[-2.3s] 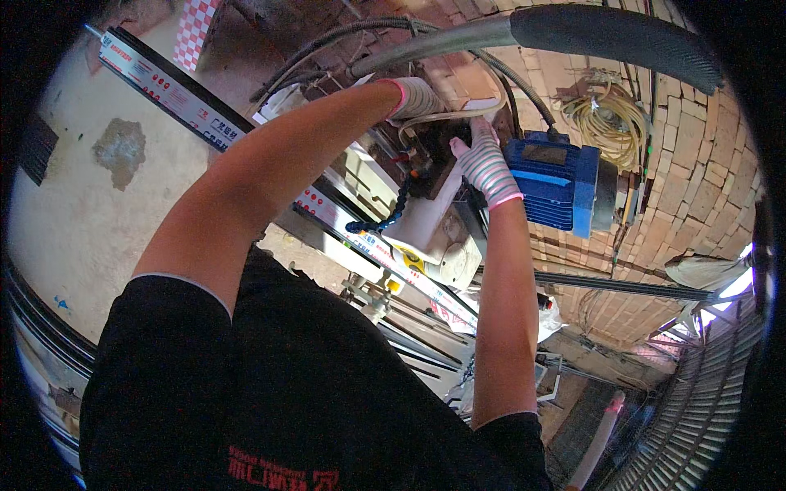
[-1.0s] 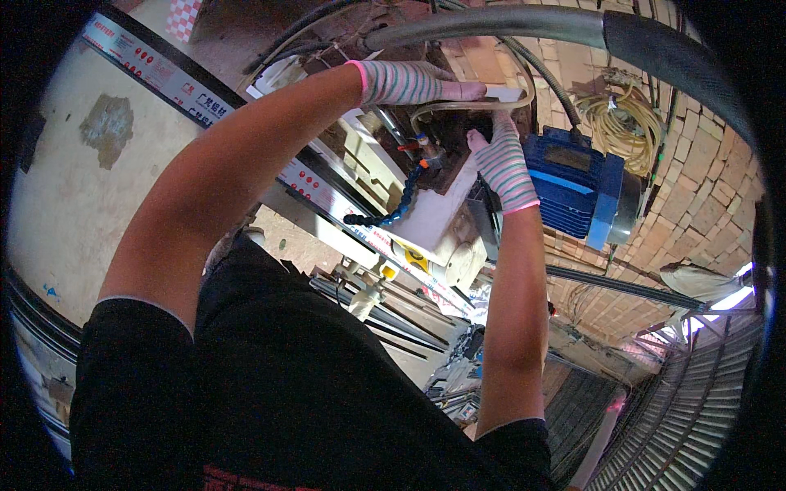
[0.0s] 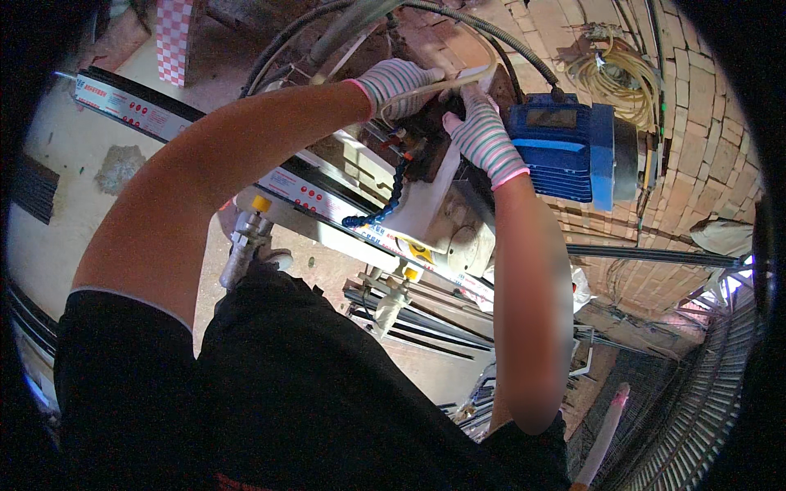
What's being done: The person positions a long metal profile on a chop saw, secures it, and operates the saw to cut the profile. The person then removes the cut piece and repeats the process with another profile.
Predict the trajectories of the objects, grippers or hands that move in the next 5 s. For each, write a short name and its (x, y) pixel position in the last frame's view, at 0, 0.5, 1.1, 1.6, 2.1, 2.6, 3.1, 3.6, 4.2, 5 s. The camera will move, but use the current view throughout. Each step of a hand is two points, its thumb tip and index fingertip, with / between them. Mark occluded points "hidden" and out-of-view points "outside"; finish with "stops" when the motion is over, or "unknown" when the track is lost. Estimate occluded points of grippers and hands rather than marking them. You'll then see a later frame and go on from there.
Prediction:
short black bar: hidden hidden hidden hidden hidden hidden hidden hidden (466, 269) (316, 391)
left hand: (441, 86)/(434, 90) (277, 99)/(301, 84) (233, 206)/(242, 203) (215, 210)/(226, 206) (220, 208)/(230, 203) (223, 197)/(234, 191) (211, 235)/(216, 220) (272, 339)/(272, 324) outside (268, 430)/(232, 397)
right hand: (442, 111)/(455, 84) (554, 216)/(580, 196) (588, 263)/(570, 267) (589, 259)/(573, 253) (585, 259)/(571, 261) (586, 270)/(562, 246) (481, 217)/(505, 186) (505, 218)/(503, 197) (464, 308)/(465, 297) (361, 386)/(358, 368)

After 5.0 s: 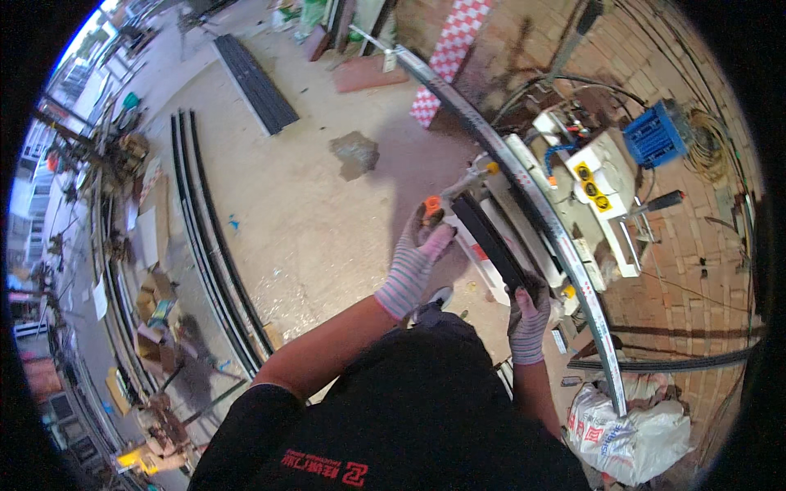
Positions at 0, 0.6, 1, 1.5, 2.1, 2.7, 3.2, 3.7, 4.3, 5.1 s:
short black bar: (495, 243) (489, 278) (567, 293) (593, 323) (586, 313) (590, 318) (584, 300) (585, 300) (587, 310) (598, 326)
short black bar: (484, 248) (480, 278) (537, 276) (505, 265) (510, 258) (504, 263) (511, 265) (498, 264) (519, 272) (545, 269)
left hand: (443, 225)/(426, 202) (480, 254)/(470, 228) (541, 251)/(529, 225) (516, 237)/(498, 217) (527, 230)/(506, 211) (520, 235)/(499, 217) (528, 235)/(509, 219) (517, 237)/(492, 213) (542, 243)/(522, 224) (565, 245)/(550, 221)
right hand: (522, 291)/(526, 276) (494, 298)/(493, 280) (566, 319)/(574, 309) (595, 321)/(592, 319) (586, 311)/(584, 307) (589, 316)/(586, 313) (584, 302)/(582, 297) (584, 303)/(582, 299) (586, 310)/(586, 306) (598, 321)/(600, 317)

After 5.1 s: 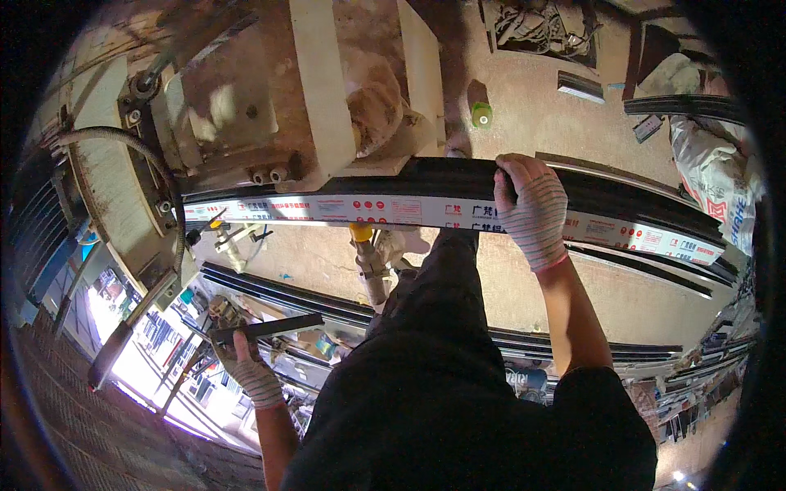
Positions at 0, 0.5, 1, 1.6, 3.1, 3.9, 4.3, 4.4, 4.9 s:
short black bar: (506, 187) (418, 142) (523, 150) (516, 146) (471, 153) (474, 161) (475, 159) (477, 157) (453, 155)
short black bar: (268, 329) (257, 348) (262, 352) (263, 362) (264, 363) (269, 356) (270, 358) (270, 358) (282, 405)
left hand: (236, 333)/(220, 325) (227, 358)/(215, 347) (233, 364)/(220, 357) (238, 376)/(227, 370) (238, 379)/(228, 374) (245, 365)/(224, 362) (252, 368)/(216, 368) (254, 369)/(216, 371) (311, 405)/(220, 398)
right hand: (502, 173)/(503, 159) (410, 160)/(416, 133) (522, 162)/(504, 149) (523, 159)/(520, 149) (518, 162)/(499, 146) (521, 175)/(495, 156) (521, 169)/(493, 153) (520, 168)/(492, 152) (473, 165)/(479, 139)

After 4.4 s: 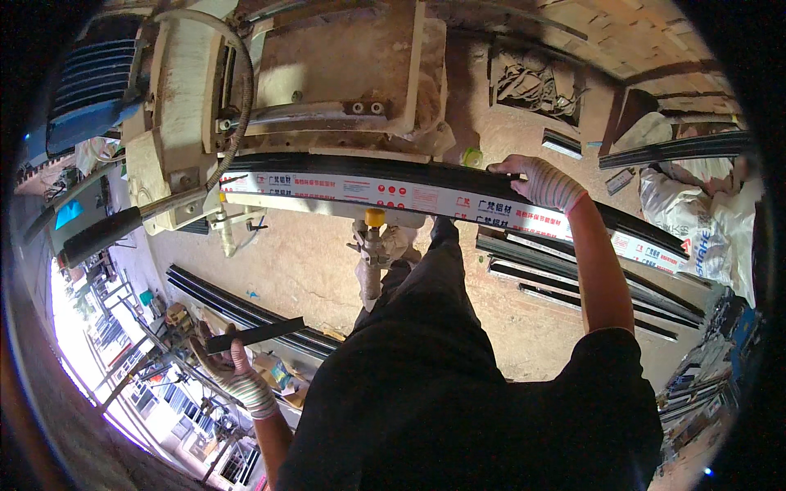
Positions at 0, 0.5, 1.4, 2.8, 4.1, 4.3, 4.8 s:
long black metal profile with white printed film: (341, 183) (335, 183) (312, 186) (320, 189) (347, 184) stops
short black bar: (479, 173) (460, 169) hidden hidden hidden hidden hidden
short black bar: (254, 334) (288, 352) hidden outside (318, 234) stops
left hand: (236, 341)/(190, 337) (316, 362)/(213, 332) outside outside (301, 187)/(299, 188) stops
right hand: (513, 185)/(492, 170) (475, 179)/(482, 160) (475, 198)/(478, 144) (468, 200)/(475, 151) (482, 226)/(483, 160) (485, 228)/(484, 162) (468, 225)/(463, 156)

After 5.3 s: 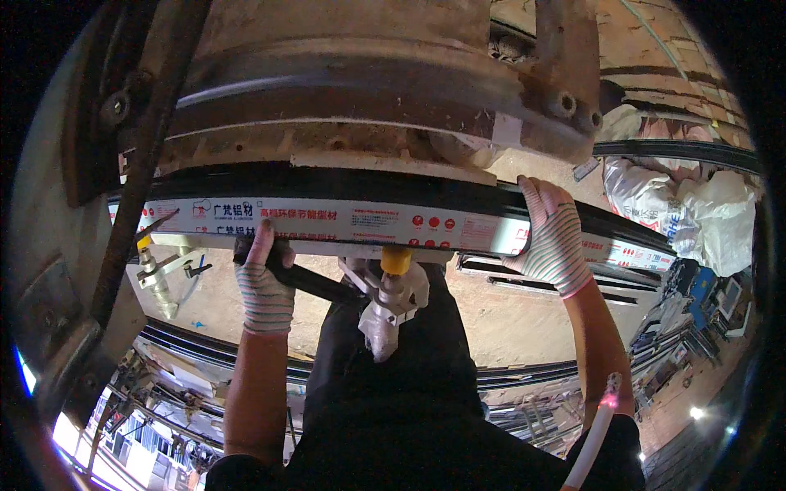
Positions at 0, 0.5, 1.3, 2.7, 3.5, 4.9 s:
long black metal profile with white printed film: (348, 217) (351, 201) (347, 179) (367, 147) (363, 163) (164, 222)
short black bar: hidden hidden hidden (517, 155) (499, 169) hidden
short black bar: (298, 277) (295, 283) (344, 348) (347, 345) (348, 346) hidden
left hand: (264, 222)/(265, 223) (268, 215)/(270, 222) (404, 311)/(379, 300) (412, 309)/(386, 288) (412, 312)/(384, 296) (411, 307)/(390, 287)
right hand: (511, 247)/(523, 176) (510, 240)/(524, 173) (505, 227)/(525, 159) (545, 170)/(543, 152) (533, 191)/(521, 167) (421, 323)/(419, 318)

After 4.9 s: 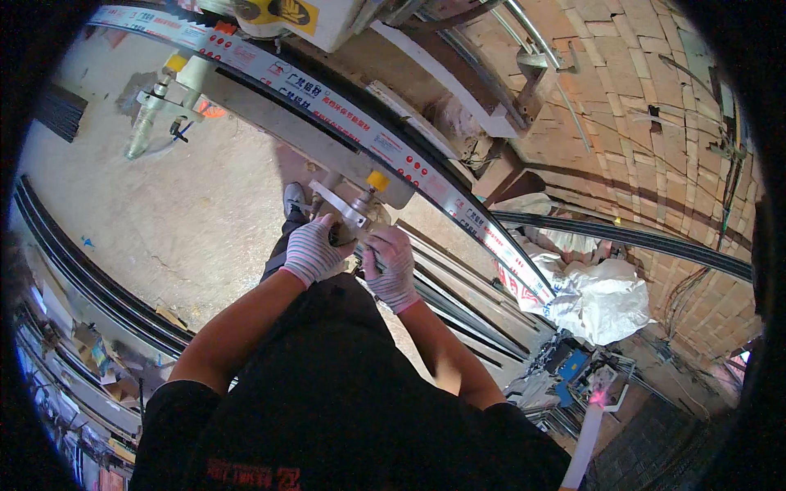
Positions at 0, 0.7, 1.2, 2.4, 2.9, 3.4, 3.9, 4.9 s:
short black bar: hidden (247, 322) (279, 337) (188, 316) (162, 303) (69, 151) (149, 18) (219, 22)
left hand: (349, 246)/(335, 226) (261, 313)/(253, 317) (287, 329)/(284, 334) (191, 304)/(195, 309) (166, 293)/(168, 298) (43, 143)/(51, 126) (126, 44)/(138, 28) (216, 22)/(227, 20)
right hand: (366, 247)/(369, 239) (271, 248)/(258, 213) (281, 245)/(270, 217) (137, 151)/(129, 138) (135, 153)/(132, 144) (90, 169)/(95, 144) (135, 100)/(151, 89) (171, 257)/(184, 258)

